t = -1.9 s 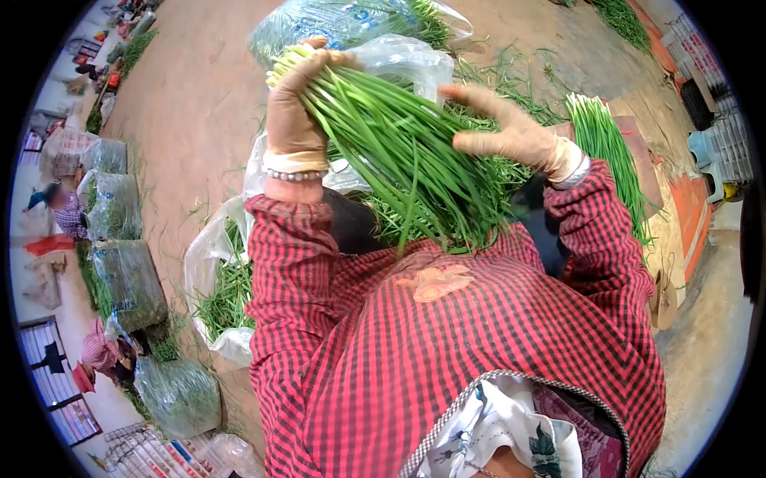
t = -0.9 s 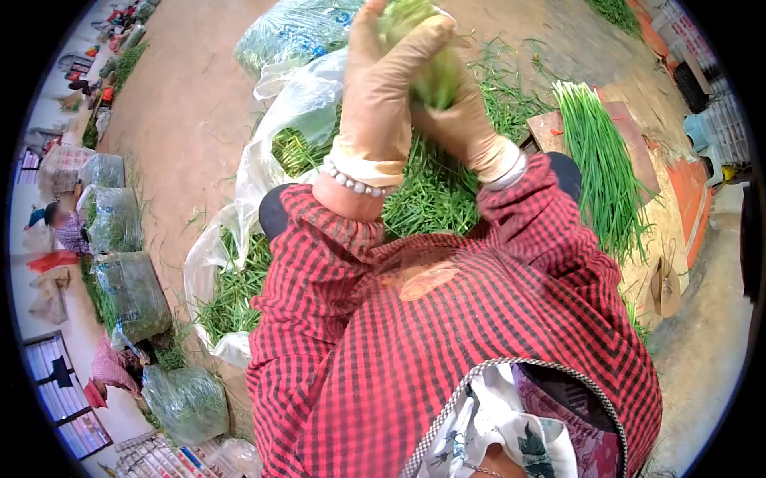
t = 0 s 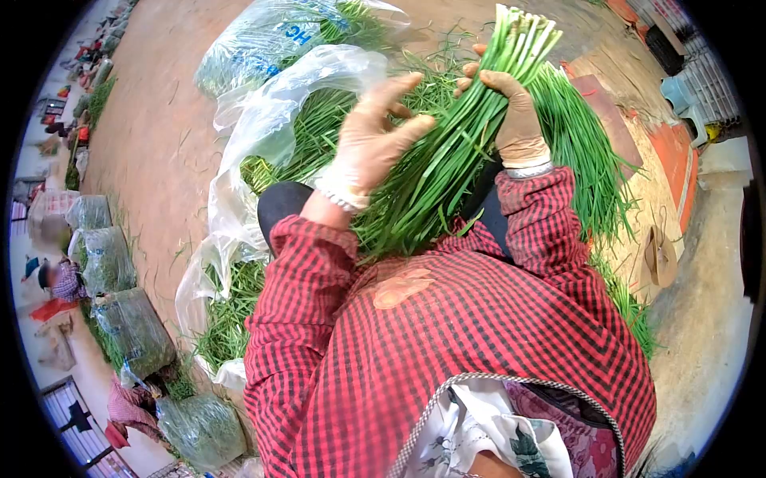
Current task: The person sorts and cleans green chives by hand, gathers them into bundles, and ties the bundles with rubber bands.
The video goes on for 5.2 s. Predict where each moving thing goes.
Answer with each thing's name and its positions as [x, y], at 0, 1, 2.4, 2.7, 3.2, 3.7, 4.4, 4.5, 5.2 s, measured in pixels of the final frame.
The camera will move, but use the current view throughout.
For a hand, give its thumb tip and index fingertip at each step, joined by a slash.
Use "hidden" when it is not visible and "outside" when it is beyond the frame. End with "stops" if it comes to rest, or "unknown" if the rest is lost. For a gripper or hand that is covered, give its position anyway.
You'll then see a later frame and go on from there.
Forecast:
bunch of green chives: [461, 137] [451, 155] [449, 153] [449, 157] [453, 154] [454, 155] [421, 161] [412, 167] [392, 177]
left hand: [428, 119]/[423, 85] [430, 147]/[425, 139] [429, 146]/[440, 151] [408, 130]/[420, 139] [403, 142]/[394, 136] [449, 149]/[445, 141] [422, 92]/[408, 68] [400, 89]/[414, 68] [362, 76]/[376, 73]
right hand: [489, 76]/[477, 51] [461, 82]/[453, 83] [450, 93]/[435, 87] [446, 108]/[432, 101] [448, 108]/[447, 96] [441, 111]/[437, 99] [399, 156]/[387, 133] [393, 166]/[376, 144] [382, 135]/[370, 123]

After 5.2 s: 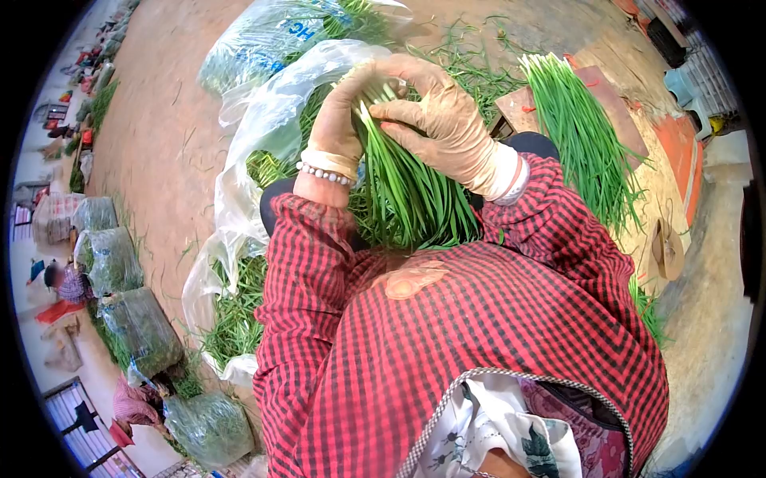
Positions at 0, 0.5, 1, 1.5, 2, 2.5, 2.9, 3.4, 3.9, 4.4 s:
bunch of green chives: [401, 167] [373, 150] [306, 151] [395, 149] [366, 149] [388, 139] [425, 133] [439, 139] [421, 143] [570, 126]
left hand: [368, 66]/[383, 63] [353, 57]/[347, 56] [256, 84]/[245, 81] [384, 65]/[383, 49] [334, 74]/[342, 55] [363, 40]/[365, 22] [374, 91]/[330, 71] [386, 162]/[393, 149] [368, 86]/[357, 68] [309, 90]/[296, 79]
right hand: [390, 124]/[378, 112] [392, 135]/[392, 127] [553, 45]/[540, 37] [407, 87]/[407, 78] [437, 94]/[429, 76] [372, 149]/[347, 101] [405, 125]/[389, 102] [418, 132]/[405, 103] [400, 148]/[387, 110] [573, 83]/[555, 66]

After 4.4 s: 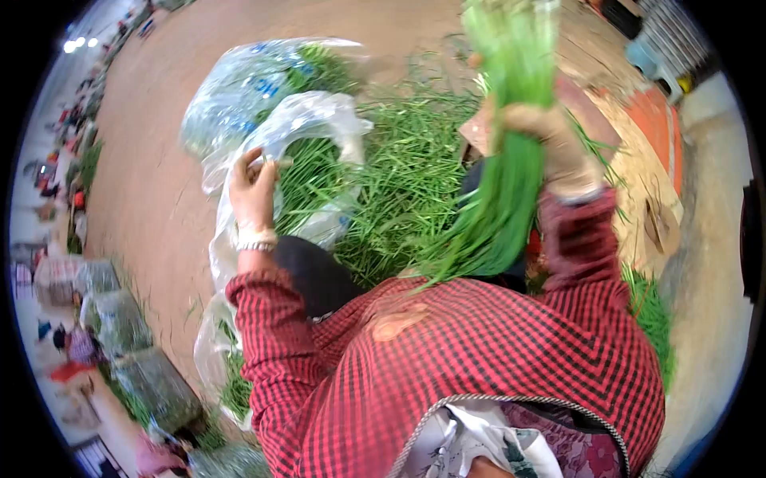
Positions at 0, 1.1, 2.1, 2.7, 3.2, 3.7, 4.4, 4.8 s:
bunch of green chives: [512, 155] [536, 113] hidden hidden hidden hidden hidden hidden
bunch of green chives: hidden hidden hidden hidden hidden [241, 227] [280, 165] [216, 144]
clear plastic bag of chives: [299, 167] [299, 167] [299, 167] [249, 199] [281, 209] [266, 204] stops
left hand: [272, 160]/[260, 150] [513, 114]/[491, 101] [307, 166]/[307, 166] [188, 230]/[184, 225] [268, 239]/[261, 239] [221, 238]/[223, 239] [299, 183]/[276, 156] [213, 123]/[219, 108]
right hand: [506, 111]/[489, 95] [539, 71]/[531, 77] [508, 61]/[511, 52] [242, 157]/[240, 148] [257, 236]/[260, 225] [239, 181]/[239, 194] [246, 153]/[243, 141] [202, 173]/[179, 108]

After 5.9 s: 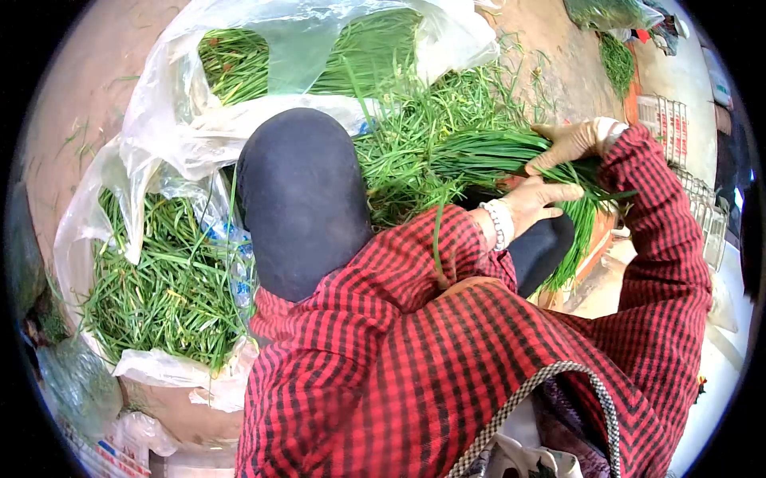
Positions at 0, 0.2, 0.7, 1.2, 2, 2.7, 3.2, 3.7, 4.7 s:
bunch of green chives: [491, 155] [504, 166] [533, 135] [478, 154] [574, 225] [408, 255] [427, 249] [414, 234] [435, 244]
left hand: [578, 189]/[578, 183] [599, 254]/[601, 220] [561, 209]/[561, 216] [492, 160]/[493, 172] [494, 355]/[495, 273] [383, 338]/[394, 311] [414, 337]/[403, 295] [406, 320]/[384, 265] [403, 341]/[392, 283]
right hand: [530, 175]/[527, 140] [556, 205]/[542, 175] [597, 160]/[575, 130] [490, 238]/[502, 188] [647, 149]/[633, 110] [537, 184]/[541, 157] [521, 165]/[503, 166] [490, 193]/[488, 188] [532, 207]/[544, 179]

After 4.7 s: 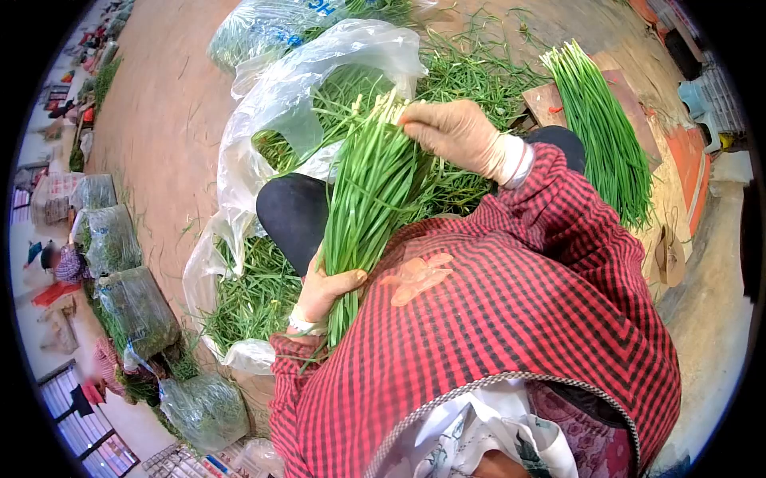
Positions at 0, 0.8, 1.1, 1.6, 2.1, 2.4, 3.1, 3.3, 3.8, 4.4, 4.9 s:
bunch of green chives: [369, 197] [364, 193] [367, 191] [371, 190] [369, 187] [354, 191] [366, 197] [359, 209] [379, 236] [371, 215] [366, 212]
left hand: [363, 273]/[353, 233] [348, 271]/[328, 219] [349, 268]/[333, 218] [348, 261]/[332, 214] [347, 261]/[333, 206] [334, 268]/[318, 212] [327, 271]/[333, 217] [310, 275]/[328, 229] [334, 290]/[347, 243] [332, 279]/[338, 228] [328, 275]/[335, 226]
right hand: [407, 134]/[397, 111] [429, 110]/[422, 108] [436, 128]/[442, 90] [437, 117]/[438, 113] [401, 133]/[403, 142] [415, 121]/[421, 98] [424, 112]/[418, 119] [435, 113]/[447, 99] [365, 158]/[377, 172] [404, 170]/[424, 155] [393, 153]/[396, 158]

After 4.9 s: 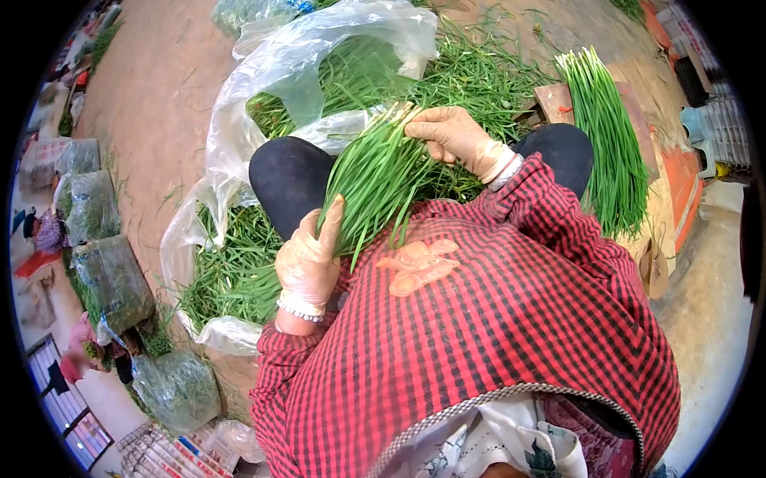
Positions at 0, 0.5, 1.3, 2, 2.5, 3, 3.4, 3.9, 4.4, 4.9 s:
bunch of green chives: [371, 185] [370, 173] [375, 207] [374, 212] [372, 218] [377, 212] [383, 218] [385, 194] [385, 198] [358, 178]
left hand: [322, 251]/[338, 197] [323, 243]/[326, 195] [314, 273]/[337, 236] [319, 257]/[345, 232] [315, 275]/[341, 232] [319, 262]/[345, 234] [316, 274]/[343, 234] [332, 252]/[333, 206] [338, 258]/[336, 209] [337, 262]/[320, 213]
right hand: [408, 126]/[408, 132] [477, 117]/[478, 90] [436, 141]/[428, 118] [497, 98]/[496, 88] [393, 176]/[392, 171] [500, 117]/[496, 96] [426, 162]/[423, 156] [422, 123]/[420, 125] [433, 150]/[419, 127] [488, 93]/[488, 88]

